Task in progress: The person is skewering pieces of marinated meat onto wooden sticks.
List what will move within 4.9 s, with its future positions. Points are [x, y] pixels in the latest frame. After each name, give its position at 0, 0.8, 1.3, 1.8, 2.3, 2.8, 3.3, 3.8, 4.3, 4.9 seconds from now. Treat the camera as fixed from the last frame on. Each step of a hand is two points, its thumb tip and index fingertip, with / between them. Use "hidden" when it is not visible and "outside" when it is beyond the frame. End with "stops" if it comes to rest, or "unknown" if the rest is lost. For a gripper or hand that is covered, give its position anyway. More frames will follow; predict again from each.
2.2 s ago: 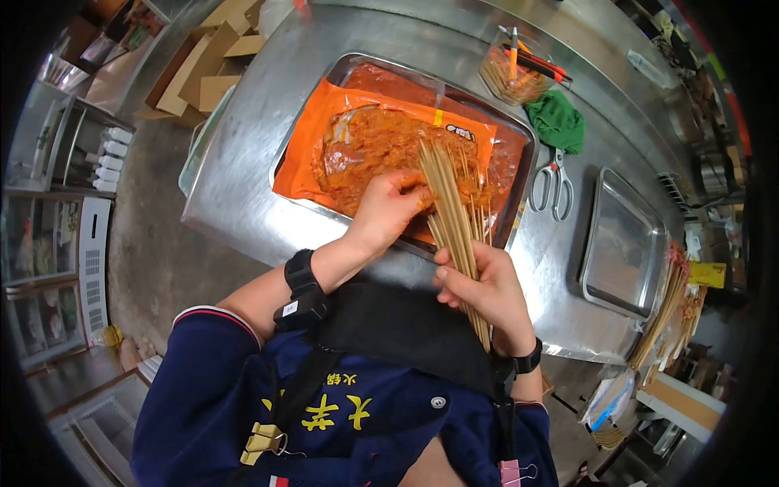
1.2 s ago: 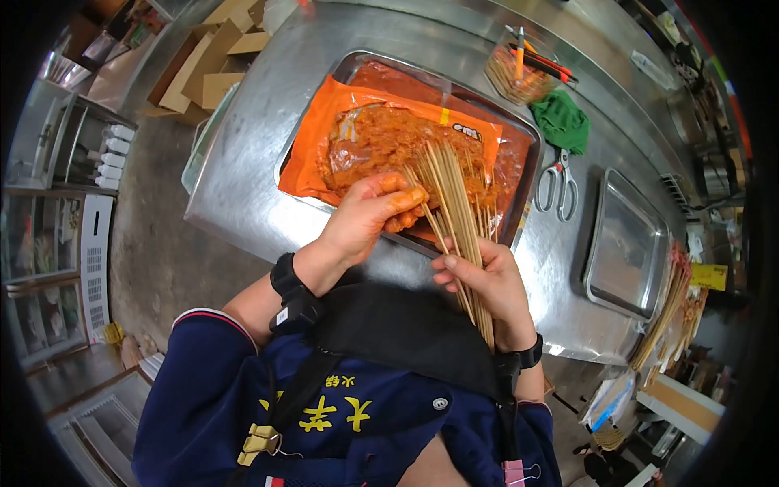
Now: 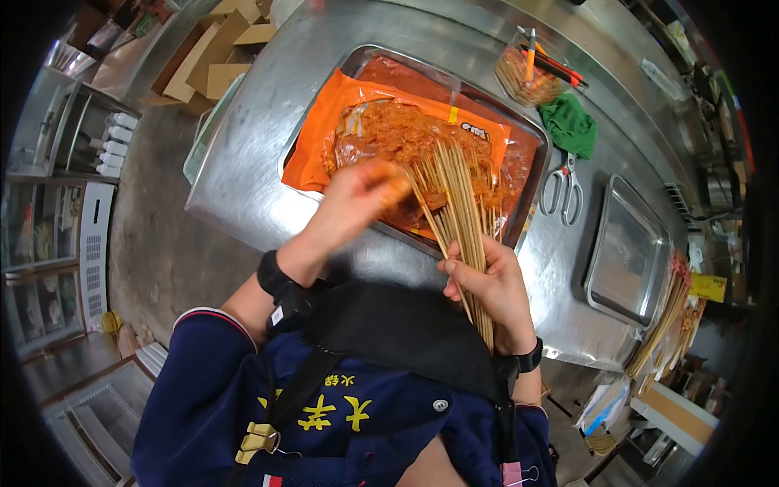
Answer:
piece of marinated meat: hidden [356, 158] [385, 165] [399, 172] [427, 204] [434, 199] hidden hidden hidden hidden
piece of marinated meat: hidden hidden hidden hidden hidden hidden hidden hidden [367, 177] [376, 159]
left hand: [401, 185]/[410, 179] [358, 158]/[366, 152] [378, 151]/[387, 149] [387, 173]/[395, 161] [406, 188]/[409, 183] [445, 166]/[442, 165] [426, 191]/[425, 199] [355, 156]/[358, 151] [376, 177]/[370, 173] [371, 142]/[392, 141]

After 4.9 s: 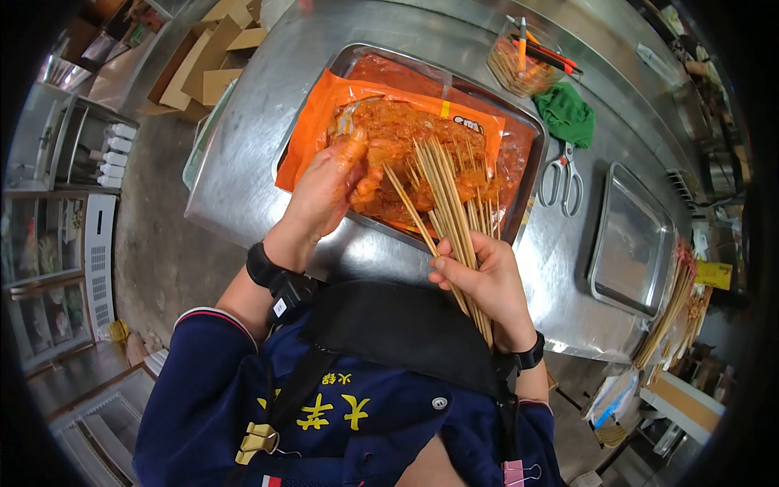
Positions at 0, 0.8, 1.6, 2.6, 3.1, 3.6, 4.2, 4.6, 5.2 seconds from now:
single wooden skewer: [426, 234] [433, 239] [446, 231] hidden hidden hidden hidden hidden hidden
piece of marinated meat: [365, 158] [413, 188] [428, 197] hidden hidden hidden hidden hidden hidden
piece of marinated meat: hidden hidden hidden hidden hidden hidden hidden [372, 198] [367, 163]
left hand: [358, 141]/[380, 139] [399, 187]/[421, 189] [408, 159]/[413, 155] [412, 190]/[427, 185] [408, 184]/[415, 198] [349, 169]/[350, 164] [371, 214]/[371, 191] [367, 209]/[358, 192] [355, 142]/[376, 147]

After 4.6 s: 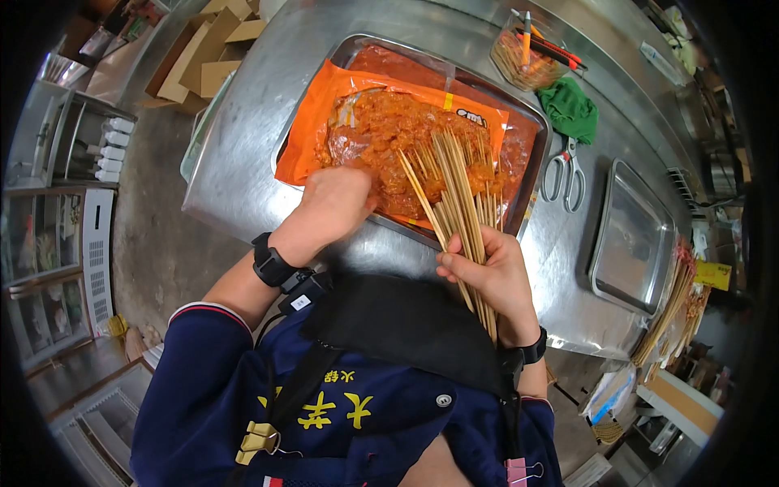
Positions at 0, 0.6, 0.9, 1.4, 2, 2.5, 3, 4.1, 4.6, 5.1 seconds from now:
bundle of wooden skewers: [467, 229] [457, 229] [460, 228] [462, 229] [466, 230] [451, 232] [461, 229] stops
piece of marinated meat: [374, 191] [369, 155] [374, 156] [398, 173] [429, 185] hidden hidden hidden hidden hidden
left hand: [368, 202]/[359, 184] [357, 134]/[378, 139] [362, 135]/[379, 135] [390, 171]/[402, 167] [426, 169]/[431, 170] [416, 189]/[421, 190] [417, 186]/[420, 188] [409, 176]/[415, 188] [353, 195]/[344, 180] [359, 201]/[351, 191]
right hand: [447, 256]/[450, 251] [439, 261]/[442, 254] [441, 261]/[444, 255] [443, 259]/[445, 256] [449, 253]/[445, 248] [431, 262]/[433, 248] [443, 251]/[440, 239] [442, 259]/[445, 249] stops

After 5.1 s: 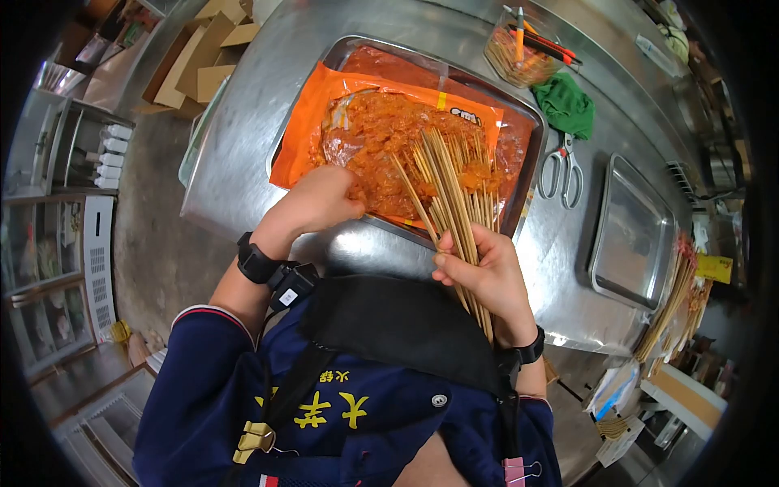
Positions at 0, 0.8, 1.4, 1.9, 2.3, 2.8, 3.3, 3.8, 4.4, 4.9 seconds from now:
bundle of wooden skewers: [459, 226] [453, 228] [453, 230] [462, 228] [462, 230] [441, 233] [463, 225] stops
piece of marinated meat: [360, 195] [369, 158] [388, 166] [422, 192] [426, 184] hidden hidden hidden hidden hidden
left hand: [353, 204]/[346, 193] [365, 135]/[378, 146] [382, 160]/[392, 166] [414, 189]/[425, 193] [429, 180]/[431, 176] [409, 187]/[410, 197] [406, 188]/[414, 194] [346, 176]/[351, 171] [358, 195]/[359, 183] [351, 157]/[357, 151]
right hand: [440, 255]/[443, 249] [437, 259]/[436, 250] [436, 260]/[437, 252] [444, 255]/[444, 243] [451, 260]/[446, 257] [425, 256]/[423, 251] [441, 252]/[444, 245] stops

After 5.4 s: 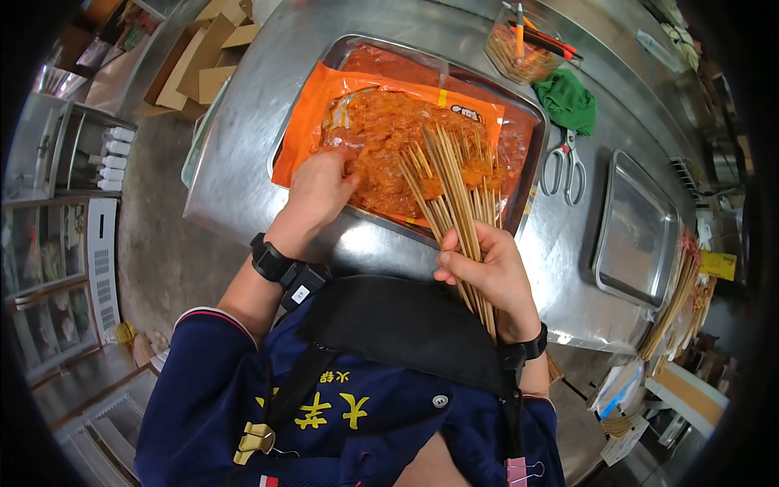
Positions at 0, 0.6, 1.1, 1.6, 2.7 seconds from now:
piece of marinated meat: [352, 173] [374, 149] [372, 153] [380, 157] [414, 185]
left hand: [350, 175]/[348, 153] [359, 139]/[377, 136] [364, 134]/[382, 134] [373, 142]/[398, 151] [406, 177]/[426, 183]

